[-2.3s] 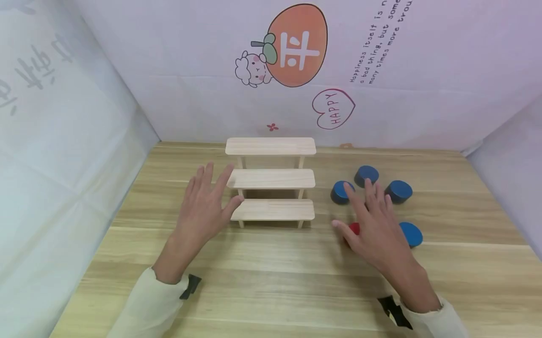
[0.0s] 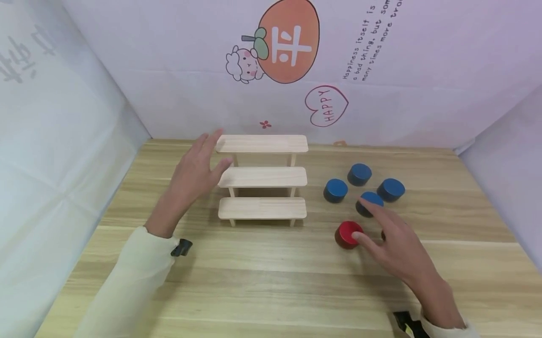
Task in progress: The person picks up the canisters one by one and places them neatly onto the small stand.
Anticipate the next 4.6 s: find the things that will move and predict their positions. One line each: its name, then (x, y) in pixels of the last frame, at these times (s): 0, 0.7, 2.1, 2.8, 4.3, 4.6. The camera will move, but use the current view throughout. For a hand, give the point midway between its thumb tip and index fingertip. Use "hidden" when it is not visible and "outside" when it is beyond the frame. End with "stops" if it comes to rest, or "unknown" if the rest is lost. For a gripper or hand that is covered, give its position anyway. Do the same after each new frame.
blue round canister: (400, 233) (400, 233) (400, 233) (400, 233) (400, 227) (399, 220)
right hand: (360, 218) (385, 224) (417, 228) (403, 228) (404, 224) (404, 216)

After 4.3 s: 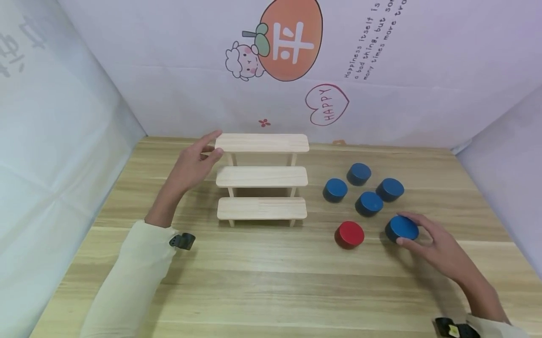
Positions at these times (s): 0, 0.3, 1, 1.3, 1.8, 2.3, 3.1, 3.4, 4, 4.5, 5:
blue round canister: (402, 229) (402, 221) (386, 207) (376, 201) (362, 195) (340, 181) (312, 161) (299, 153) (267, 138) (245, 133) (236, 133)
right hand: (404, 225) (404, 217) (386, 203) (377, 198) (362, 190) (340, 177) (311, 158) (299, 148) (266, 134) (243, 130) (234, 131)

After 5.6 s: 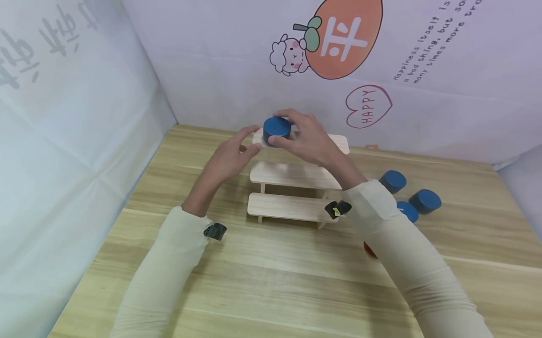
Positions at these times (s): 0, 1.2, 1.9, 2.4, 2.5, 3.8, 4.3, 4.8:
right hand: (276, 128) (320, 134) (358, 149) (372, 161) (378, 164) (402, 210) (403, 223) (397, 234)

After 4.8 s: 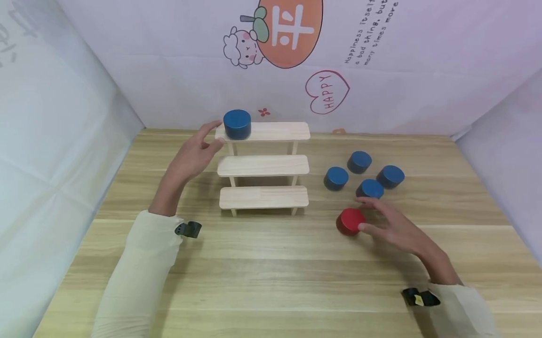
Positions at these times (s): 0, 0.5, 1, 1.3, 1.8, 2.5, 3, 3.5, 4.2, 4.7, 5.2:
red round canister: (351, 222) (351, 222) (349, 221) (349, 221) (352, 219) (353, 216) (352, 205) (348, 195) (337, 184) (328, 176) (319, 166)
right hand: (362, 212) (355, 216) (354, 219) (354, 218) (356, 216) (357, 213) (356, 202) (352, 192) (342, 181) (331, 174) (326, 163)

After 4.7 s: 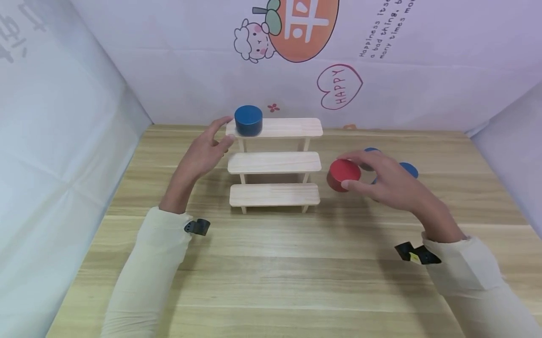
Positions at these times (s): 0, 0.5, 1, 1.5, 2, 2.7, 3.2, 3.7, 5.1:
red round canister: (344, 175) (335, 164) (327, 157) (323, 139) (315, 131) (303, 119) stops
left hand: (238, 125) (238, 124) (237, 125) (237, 125) (237, 124) (237, 124) (237, 124) (237, 125) (239, 137)
right hand: (346, 172) (340, 161) (328, 153) (325, 135) (319, 125) (306, 113) (302, 112) (303, 112) (328, 122)

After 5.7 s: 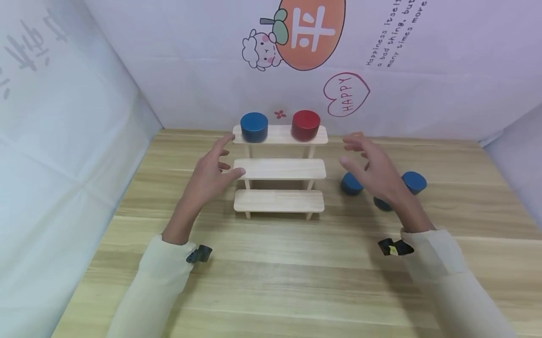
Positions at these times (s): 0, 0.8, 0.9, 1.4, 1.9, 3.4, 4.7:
left hand: (244, 152) (244, 161) (244, 163) (244, 163) (245, 162) (245, 167) (245, 166)
right hand: (347, 147) (384, 170) (388, 173) (398, 182) (407, 189) (402, 192) (393, 192)

